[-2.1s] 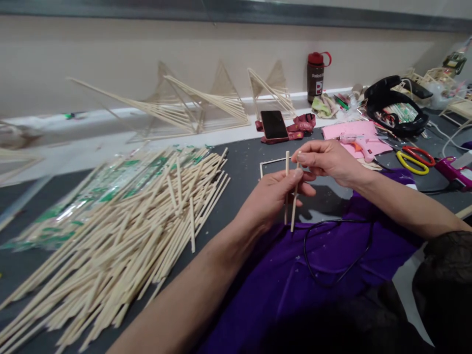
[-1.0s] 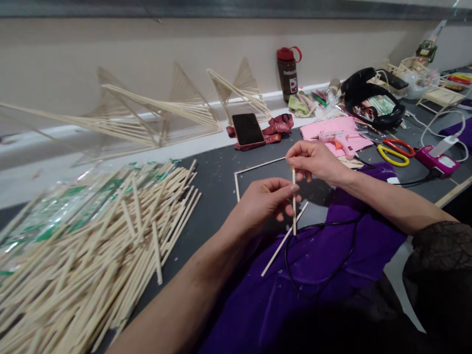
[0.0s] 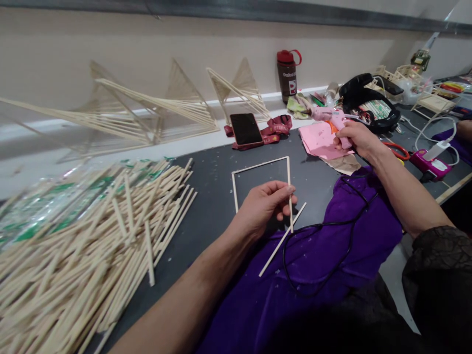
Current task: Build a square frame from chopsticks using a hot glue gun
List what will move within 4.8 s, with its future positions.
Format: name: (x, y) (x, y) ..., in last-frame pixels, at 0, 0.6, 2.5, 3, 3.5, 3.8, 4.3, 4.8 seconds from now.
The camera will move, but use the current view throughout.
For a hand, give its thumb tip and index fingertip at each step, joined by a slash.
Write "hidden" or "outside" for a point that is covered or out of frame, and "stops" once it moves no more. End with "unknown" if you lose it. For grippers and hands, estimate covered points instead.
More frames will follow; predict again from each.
pink hot glue gun: (336, 123) (307, 137) (265, 128) (233, 112) (257, 129) (257, 135) (257, 136) (270, 144)
wooden chopstick: (290, 195) (288, 195) (234, 171) (199, 159) (232, 173) (238, 174) (244, 174) (254, 178)
left hand: (299, 187)/(294, 193) (298, 189)/(292, 194) (275, 169)/(265, 170) (251, 161)/(238, 168) (273, 170)/(260, 169) (274, 172)/(267, 172) (280, 175)/(275, 172) (285, 183)/(282, 172)
right hand: (335, 138)/(340, 135) (317, 148)/(311, 144) unknown

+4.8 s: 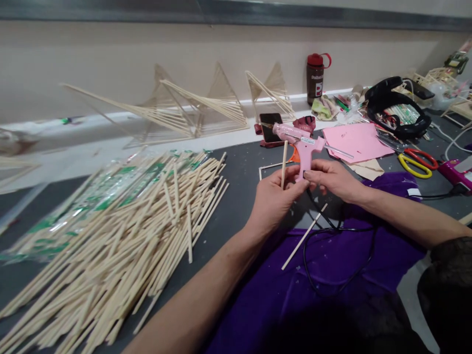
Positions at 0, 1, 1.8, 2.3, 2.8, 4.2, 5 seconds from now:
pink hot glue gun: (302, 144) (345, 147) (349, 142) (346, 150) (344, 152) (350, 139) (353, 133)
wooden chopstick: (283, 175) (292, 179) (296, 180) (291, 190) (291, 192) (289, 186) (294, 189)
left hand: (312, 182)/(308, 171) (301, 176)/(300, 182) (304, 173)/(302, 178) (300, 176)/(299, 182) (301, 177)/(299, 183) (297, 171)/(295, 176) (304, 173)/(299, 178)
right hand: (299, 177)/(299, 179) (341, 159)/(336, 156) (348, 157)/(343, 157) (345, 164)/(350, 171) (343, 165)/(351, 173) (350, 146)/(344, 153) (357, 156)/(349, 143)

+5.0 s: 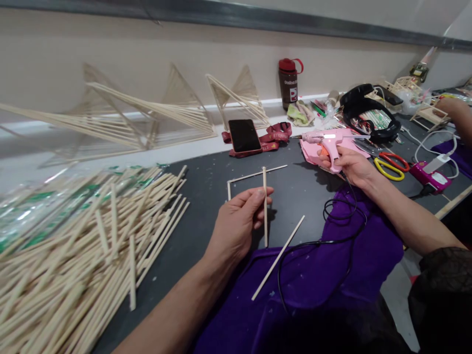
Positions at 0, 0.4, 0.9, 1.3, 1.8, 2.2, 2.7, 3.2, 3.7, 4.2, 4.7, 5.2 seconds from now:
pink hot glue gun: (327, 142) (338, 145) (336, 150) stops
wooden chopstick: (265, 206) (270, 207) (281, 200) (303, 178) (307, 189) (302, 188) (300, 187) stops
left hand: (275, 189)/(272, 193) (279, 190)/(274, 192) (287, 184)/(282, 186) (284, 170)/(287, 172) (277, 167)/(282, 162) stops
right hand: (333, 165)/(325, 151) (339, 159)/(340, 151) (283, 195)/(288, 197) (297, 174)/(300, 176) (299, 183)/(300, 184) (294, 182)/(295, 183) (294, 179)/(294, 181) (295, 177)/(294, 180) (297, 175)/(297, 175) stops

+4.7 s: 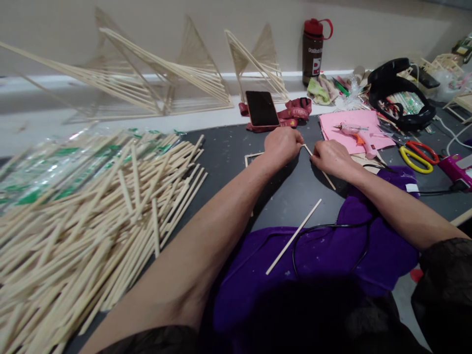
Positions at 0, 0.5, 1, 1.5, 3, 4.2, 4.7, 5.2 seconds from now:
wooden chopstick: (294, 237) (294, 237) (294, 237) (294, 237) (294, 237) (286, 240) (292, 168) (289, 207)
left hand: (298, 145)/(302, 143) (298, 145)/(302, 143) (298, 145)/(301, 143) (297, 145)/(302, 144) (256, 156)/(266, 151) (252, 206)/(257, 206) (277, 240)/(277, 230) (254, 230)/(260, 233)
right hand: (315, 156)/(317, 157) (316, 155)/(317, 155) (315, 154)/(313, 155) (313, 156)/(313, 156) (315, 158)/(316, 158) (310, 217)/(311, 221) (318, 181)/(321, 183) (304, 206)/(309, 208)

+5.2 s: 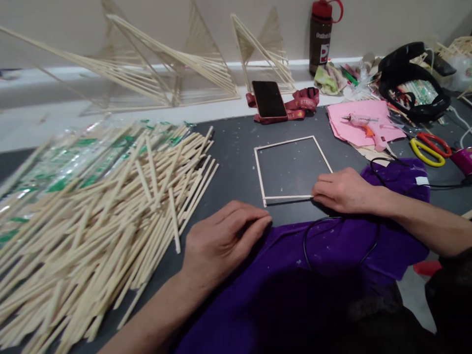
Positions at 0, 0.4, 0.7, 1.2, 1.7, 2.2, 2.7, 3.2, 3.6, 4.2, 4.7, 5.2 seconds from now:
pink hot glue gun: (369, 125) (369, 125) (369, 125) (369, 125) (369, 125) (369, 125) (369, 125) (387, 95) (349, 117) (336, 143) stops
wooden chopstick: (299, 198) (302, 201) (302, 201) (301, 201) (289, 182) (253, 173) (292, 193) (293, 197) (293, 201) (297, 207) stops
left hand: (266, 218)/(272, 222) (254, 190)/(258, 192) (244, 190)/(249, 189) (255, 203)/(263, 204) (260, 195)/(264, 187) (293, 188)/(284, 180) (306, 195)/(296, 188) (303, 194)/(296, 190) (302, 195)/(303, 189) (303, 200)/(310, 195) stops
right hand: (313, 197)/(317, 200) (322, 162)/(318, 168) (331, 162)/(328, 165) (311, 196)/(315, 196) (310, 179)/(310, 183) (284, 186)/(283, 191) (375, 132)/(382, 138) (385, 110)/(390, 113) (345, 131)/(342, 134) (334, 158)/(337, 172) (332, 159)/(345, 172) (333, 161)/(348, 176)

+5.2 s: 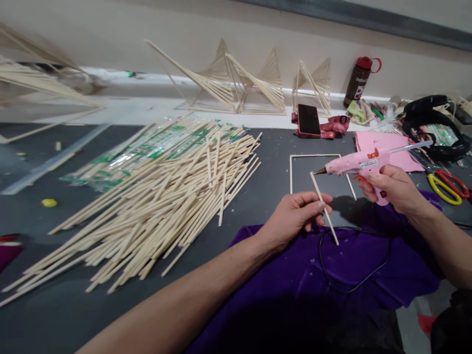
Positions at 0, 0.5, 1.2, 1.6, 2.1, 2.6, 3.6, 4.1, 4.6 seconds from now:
pink hot glue gun: (365, 165) (366, 167) (370, 167) (363, 172) (364, 171) (362, 172) (450, 132) (405, 163) (399, 165)
wooden chopstick: (324, 208) (325, 208) (276, 159) (277, 160) (277, 160) (278, 160) (274, 158) (283, 164) (294, 172)
left hand: (329, 205)/(333, 203) (329, 203)/(332, 202) (272, 154)/(275, 150) (275, 155)/(277, 151) (274, 155)/(276, 152) (276, 156)/(277, 153) (278, 159)/(278, 154) (284, 163)/(285, 160) (305, 174)/(303, 174)
right hand: (362, 175)/(370, 191) (362, 178)/(368, 195) (367, 178)/(366, 191) (359, 185)/(370, 202) (359, 183)/(369, 201) (357, 184)/(370, 203) (436, 135)/(433, 143) (397, 163)/(407, 169) (314, 183)/(314, 182)

